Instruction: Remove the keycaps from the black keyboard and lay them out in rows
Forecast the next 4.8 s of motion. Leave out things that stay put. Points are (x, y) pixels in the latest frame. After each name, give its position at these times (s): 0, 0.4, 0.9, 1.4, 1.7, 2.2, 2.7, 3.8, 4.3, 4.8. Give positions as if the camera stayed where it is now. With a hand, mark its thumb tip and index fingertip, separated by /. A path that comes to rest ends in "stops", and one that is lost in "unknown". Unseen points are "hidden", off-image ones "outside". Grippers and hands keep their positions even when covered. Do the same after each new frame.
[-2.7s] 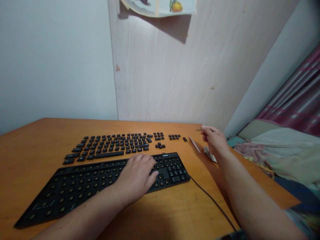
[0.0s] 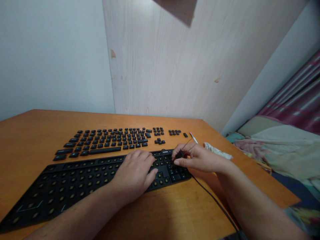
wire keycap puller with black handle: (179, 155) (177, 156) (175, 156) (174, 151) (188, 139) (182, 137) (178, 141) (186, 140) (174, 148) (175, 150)
small black keycap: hidden hidden hidden hidden (180, 154) (171, 149) (162, 151) (161, 149) (160, 146) (163, 150)
left hand: (156, 170)/(155, 165) (156, 170)/(154, 167) (156, 171)/(155, 166) (157, 172)/(155, 166) (156, 172)/(155, 166) (157, 169)/(156, 163) (164, 158)/(164, 155) (164, 152)/(160, 149) (161, 149)/(158, 149) (162, 148)/(162, 151)
right hand: (176, 164)/(173, 160) (174, 167)/(171, 163) (171, 166)/(170, 164) (169, 161)/(170, 160) (180, 146)/(182, 146) (175, 143)/(177, 143) (168, 147)/(170, 146) (179, 138)/(171, 139) (163, 153)/(162, 145) (165, 152)/(161, 147)

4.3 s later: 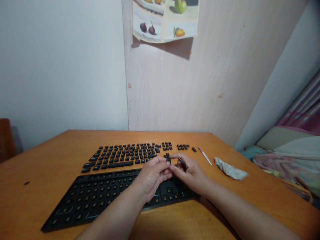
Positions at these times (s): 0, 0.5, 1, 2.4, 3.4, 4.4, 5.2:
wire keycap puller with black handle: (182, 162) (184, 165) (183, 166) hidden (187, 150) (193, 158) (191, 172)
small black keycap: (169, 161) (171, 164) (171, 163) hidden (180, 151) stops
left hand: (170, 163)/(167, 164) (171, 162)/(171, 165) (170, 162)/(170, 165) (168, 159)/(167, 164) (169, 160)/(168, 165) (171, 163)/(171, 169) (172, 165)/(172, 170)

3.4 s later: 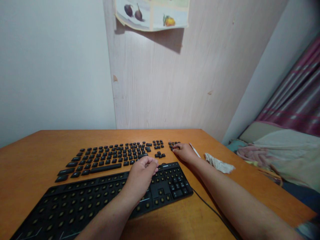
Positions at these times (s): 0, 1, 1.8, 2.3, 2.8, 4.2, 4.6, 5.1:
wire keycap puller with black handle: (178, 147) (185, 157) (183, 172) (182, 169) (183, 166) (183, 170) (179, 172) (180, 171)
left hand: (160, 160)/(159, 166) (163, 164)/(162, 169) (163, 165)/(163, 171) (165, 167)/(165, 173) (168, 178)/(169, 181) (169, 173)/(165, 168) (167, 170)/(163, 165) (166, 169)/(163, 163)
right hand: (174, 151)/(172, 148) (179, 163)/(178, 162) (180, 179)/(175, 180) (172, 173)/(177, 176) (175, 171)/(180, 174) (172, 168)/(170, 169) (172, 172)/(168, 167) (173, 171)/(170, 167)

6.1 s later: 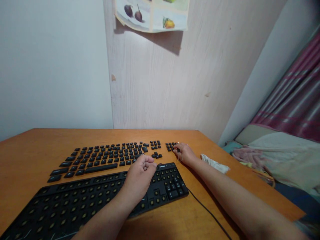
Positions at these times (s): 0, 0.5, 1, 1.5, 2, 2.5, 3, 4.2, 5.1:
wire keycap puller with black handle: (178, 150) (178, 150) (181, 147) (192, 158) (187, 169) (183, 171) (187, 169) (183, 172) (190, 163)
left hand: (158, 163)/(155, 164) (159, 164)/(156, 165) (158, 165)/(156, 165) (162, 168)/(160, 170) (161, 170)/(162, 172) (162, 172)/(162, 173) (166, 182)/(165, 180) (166, 186)/(165, 184) (168, 181)/(169, 173)
right hand: (175, 151)/(173, 149) (175, 151)/(173, 149) (176, 148)/(174, 146) (181, 160)/(184, 162) (176, 168)/(181, 176) (173, 172)/(177, 179) (178, 170)/(183, 177) (176, 174)/(179, 176) (178, 164)/(181, 164)

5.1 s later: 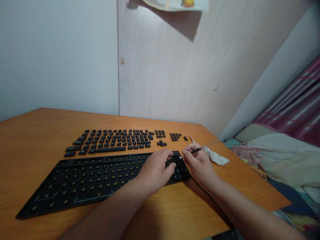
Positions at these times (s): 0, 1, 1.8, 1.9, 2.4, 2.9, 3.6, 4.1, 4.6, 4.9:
wire keycap puller with black handle: (195, 151) (183, 160) (188, 149) (190, 145) (185, 142) (184, 142) (184, 142) (183, 142) (192, 136) (198, 139)
small black keycap: (179, 159) (169, 153) (178, 144) (182, 141) (180, 139) stops
left hand: (173, 165)/(174, 159) (170, 157)/(169, 153) (169, 151)/(166, 150) (167, 150)/(164, 149) (165, 150)/(164, 151) (166, 152)/(166, 152) stops
right hand: (184, 151)/(186, 152) (174, 156)/(171, 153) (182, 148)/(179, 145) (184, 144)/(182, 141) (182, 141)/(181, 140) (182, 141)/(180, 139) (183, 143)/(179, 139) (183, 143)/(180, 140) (187, 134)/(184, 134) (189, 139)/(190, 141)

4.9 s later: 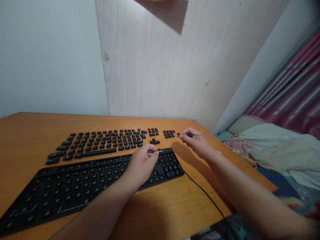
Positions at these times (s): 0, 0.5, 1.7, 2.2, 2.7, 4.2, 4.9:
wire keycap puller with black handle: (190, 135) (186, 158) (175, 161) (176, 162) (177, 163) (172, 159) (178, 141)
small black keycap: hidden hidden hidden hidden hidden (161, 155) (171, 140)
left hand: (160, 152)/(159, 153) (160, 154)/(161, 155) (159, 158)/(161, 157) (159, 160)/(161, 159) (159, 164)/(163, 162) (163, 157)/(162, 154) (155, 149)/(155, 148)
right hand: (181, 136)/(182, 137) (173, 159)/(179, 164) (166, 163)/(169, 167) unknown

